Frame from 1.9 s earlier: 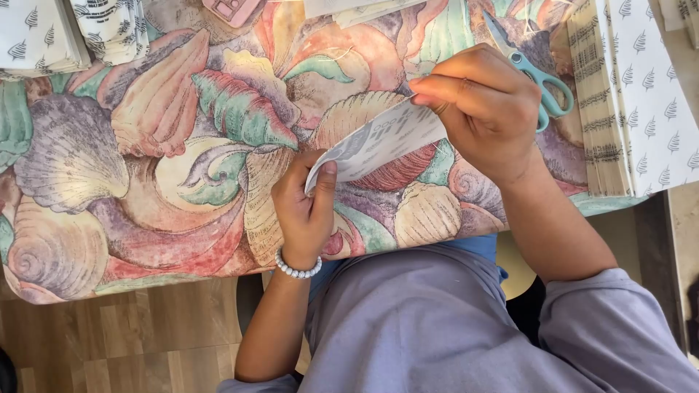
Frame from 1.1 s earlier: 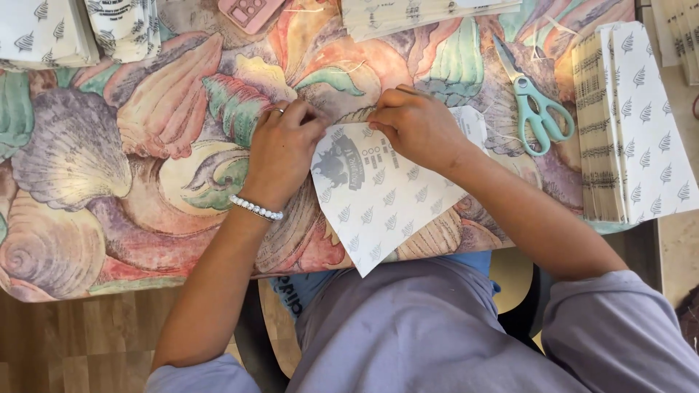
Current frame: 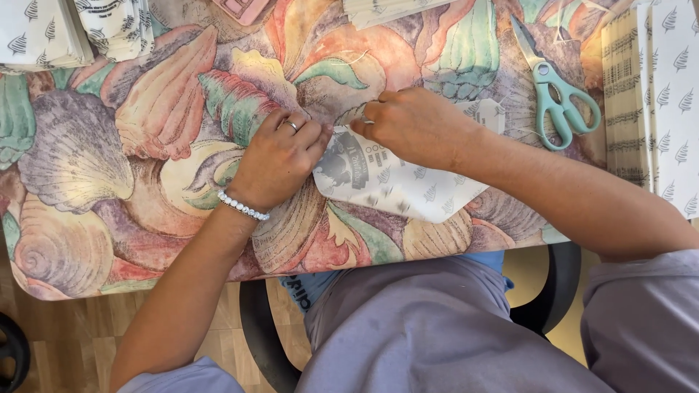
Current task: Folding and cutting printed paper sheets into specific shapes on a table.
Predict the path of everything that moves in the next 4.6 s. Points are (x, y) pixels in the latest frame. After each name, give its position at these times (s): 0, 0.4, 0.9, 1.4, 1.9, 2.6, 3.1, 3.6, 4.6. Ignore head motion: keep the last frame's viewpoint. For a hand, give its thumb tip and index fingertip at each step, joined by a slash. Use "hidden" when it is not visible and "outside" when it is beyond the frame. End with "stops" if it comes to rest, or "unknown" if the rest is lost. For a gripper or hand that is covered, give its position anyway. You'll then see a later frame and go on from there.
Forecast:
printed paper sheet: (395, 175) (397, 178) (403, 183) (409, 173) (404, 176) (405, 180) (410, 179) (411, 173) (393, 190)
left hand: (323, 141)/(326, 133) (292, 131)/(298, 124) (340, 161)/(357, 129) (347, 169)/(356, 127) (345, 172)/(353, 125) (347, 172)/(362, 127) (347, 162)/(373, 123) (346, 161)/(361, 124) (339, 160)/(356, 126)
right hand: (379, 126)/(365, 129) (381, 132)/(364, 130) (405, 112)/(396, 125) (460, 110)/(453, 119) (472, 111)/(458, 109) (459, 129)/(417, 119) (457, 129)/(412, 119) (490, 119)/(478, 116) (371, 136)/(371, 137)

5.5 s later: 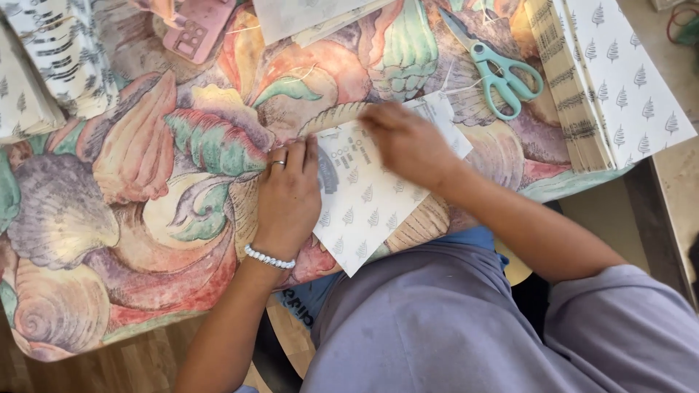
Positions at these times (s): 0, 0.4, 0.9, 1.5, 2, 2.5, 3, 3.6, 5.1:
printed paper sheet: (366, 175) (379, 173) (418, 112) (327, 89) (396, 149) (376, 132) (389, 140) (393, 138) (386, 143)
left hand: (308, 171)/(310, 139) (380, 139)/(360, 108) (374, 123)/(357, 119) (323, 148)/(309, 128) (314, 159)/(289, 126) (289, 169)/(292, 162) (334, 209)/(332, 200) (334, 209)/(331, 203) (330, 211)/(331, 205)
right hand: (371, 132)/(365, 129) (428, 113)/(421, 107) (474, 118)/(495, 30) (402, 96)/(456, 97) (392, 112)/(377, 97) (365, 213)/(365, 210) (370, 214)/(357, 208) (367, 211)/(355, 205) (416, 162)/(412, 160)

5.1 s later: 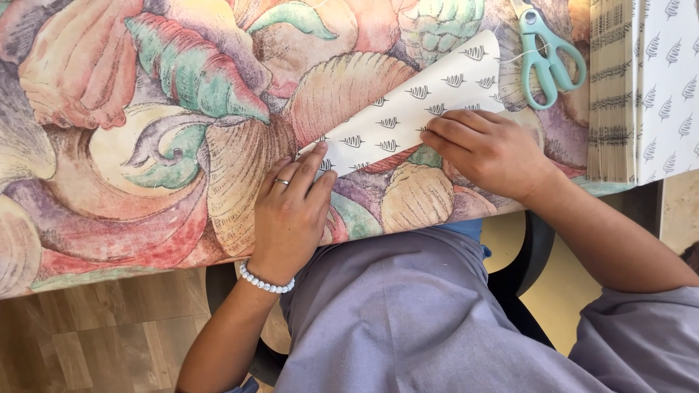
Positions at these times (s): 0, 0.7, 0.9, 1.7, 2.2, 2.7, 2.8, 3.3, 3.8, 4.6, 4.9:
printed paper sheet: (410, 111) (407, 113) (407, 113) (427, 101) (405, 111) (404, 106) (404, 103) (405, 105) (401, 107) (405, 106) (396, 133)
left hand: (330, 180)/(331, 173) (330, 183)/(330, 177) (329, 184)/(328, 179) (340, 184)/(336, 174) (355, 209)/(363, 162) (363, 186)/(365, 168) (348, 185)/(363, 164) (344, 181)/(359, 158) (381, 211)/(378, 151) (344, 147)/(337, 115) (356, 148)/(352, 148)
right hand: (437, 140)/(432, 137) (460, 132)/(458, 130) (461, 128)/(462, 128) (357, 160)/(354, 138) (454, 56)/(458, 39) (459, 124)/(446, 125) (466, 121)/(455, 120) (444, 125)/(444, 122) (457, 35)/(497, 80) (465, 124)/(459, 130) (401, 159)/(411, 124)

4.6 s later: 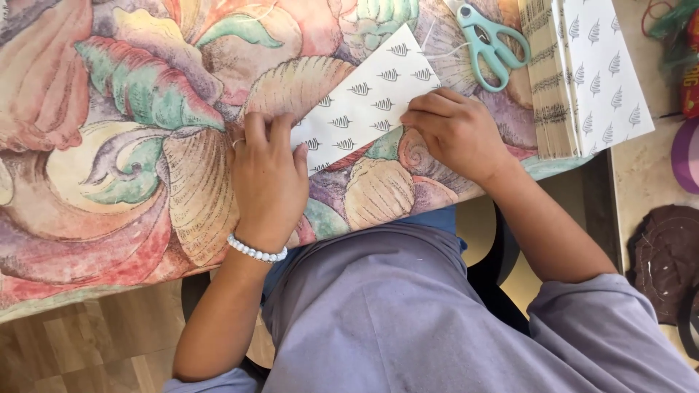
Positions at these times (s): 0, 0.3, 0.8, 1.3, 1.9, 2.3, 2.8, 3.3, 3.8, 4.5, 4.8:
printed paper sheet: (360, 107) (354, 133) (315, 176) (363, 237) outside (592, 54) stops
left hand: (303, 149)/(291, 119) (312, 148)/(307, 149) (224, 211)/(225, 209) (302, 240)/(326, 245) (242, 104)/(237, 102) outside outside outside outside outside outside
right hand: (412, 116)/(408, 122) (348, 152)/(352, 117) (498, 84)/(516, 74) (441, 217)/(423, 229) outside outside outside outside outside outside outside

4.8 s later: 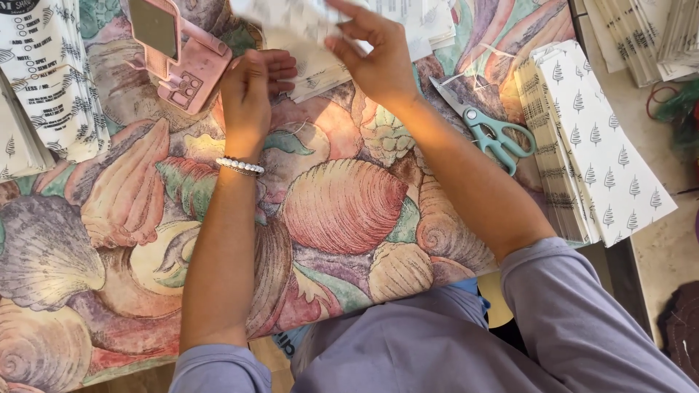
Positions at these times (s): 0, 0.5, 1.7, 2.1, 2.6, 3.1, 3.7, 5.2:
printed paper sheet: (306, 27) (307, 46) (305, 209) (328, 227) (348, 201) (359, 208) (360, 206) (360, 294)
left hand: (254, 54)/(288, 59) (210, 5)/(287, 52) (232, 245)/(233, 232) (279, 267)/(275, 241) (290, 259)/(285, 243) (286, 258)/(289, 252) (263, 243)/(272, 229) (263, 262)/(273, 258)
right hand: (323, 40)/(327, 0) (335, 42)/(337, 17) (379, 182)/(390, 134) (409, 192)/(428, 154) (426, 205)/(448, 169) (429, 204)/(458, 166) (442, 199)/(472, 166) (497, 275)/(474, 195)

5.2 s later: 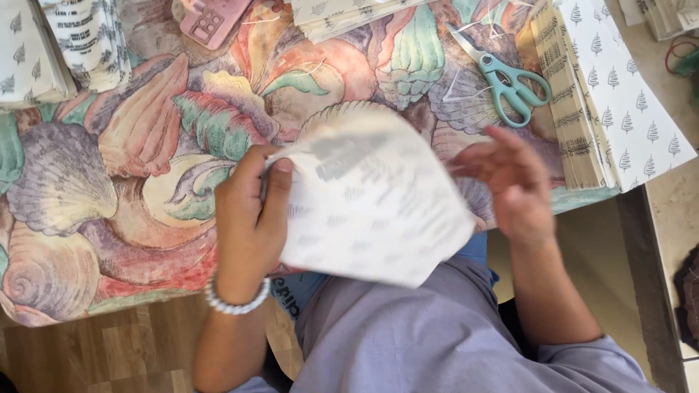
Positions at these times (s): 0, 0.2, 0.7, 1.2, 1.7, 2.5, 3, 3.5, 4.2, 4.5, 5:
printed paper sheet: (371, 202) (369, 217) (388, 196) (387, 201) (384, 202) (383, 208) (374, 210) (370, 221) (371, 232) stops
teal-handled scissors: (498, 72) (498, 72) (498, 72) (498, 72) (498, 72) (468, 43) (496, 68) (498, 121) (455, 146) stops
left hand: (277, 162)/(287, 163) (315, 169)/(293, 193) (358, 119)/(347, 130) (365, 124)/(361, 129) (366, 127)/(353, 139) (366, 130)/(350, 143) (370, 134)/(346, 148) (374, 144)/(364, 154) (374, 152)/(357, 163) stops
right hand: (509, 195)/(488, 125) (515, 175)/(504, 117) (407, 119)/(421, 65) (370, 110)/(367, 111) (369, 109)/(369, 112) (451, 76)/(459, 60) (514, 104)/(507, 61) (508, 144)/(472, 107) (485, 174)/(440, 137) (484, 173)/(442, 137) (489, 170)/(448, 139)

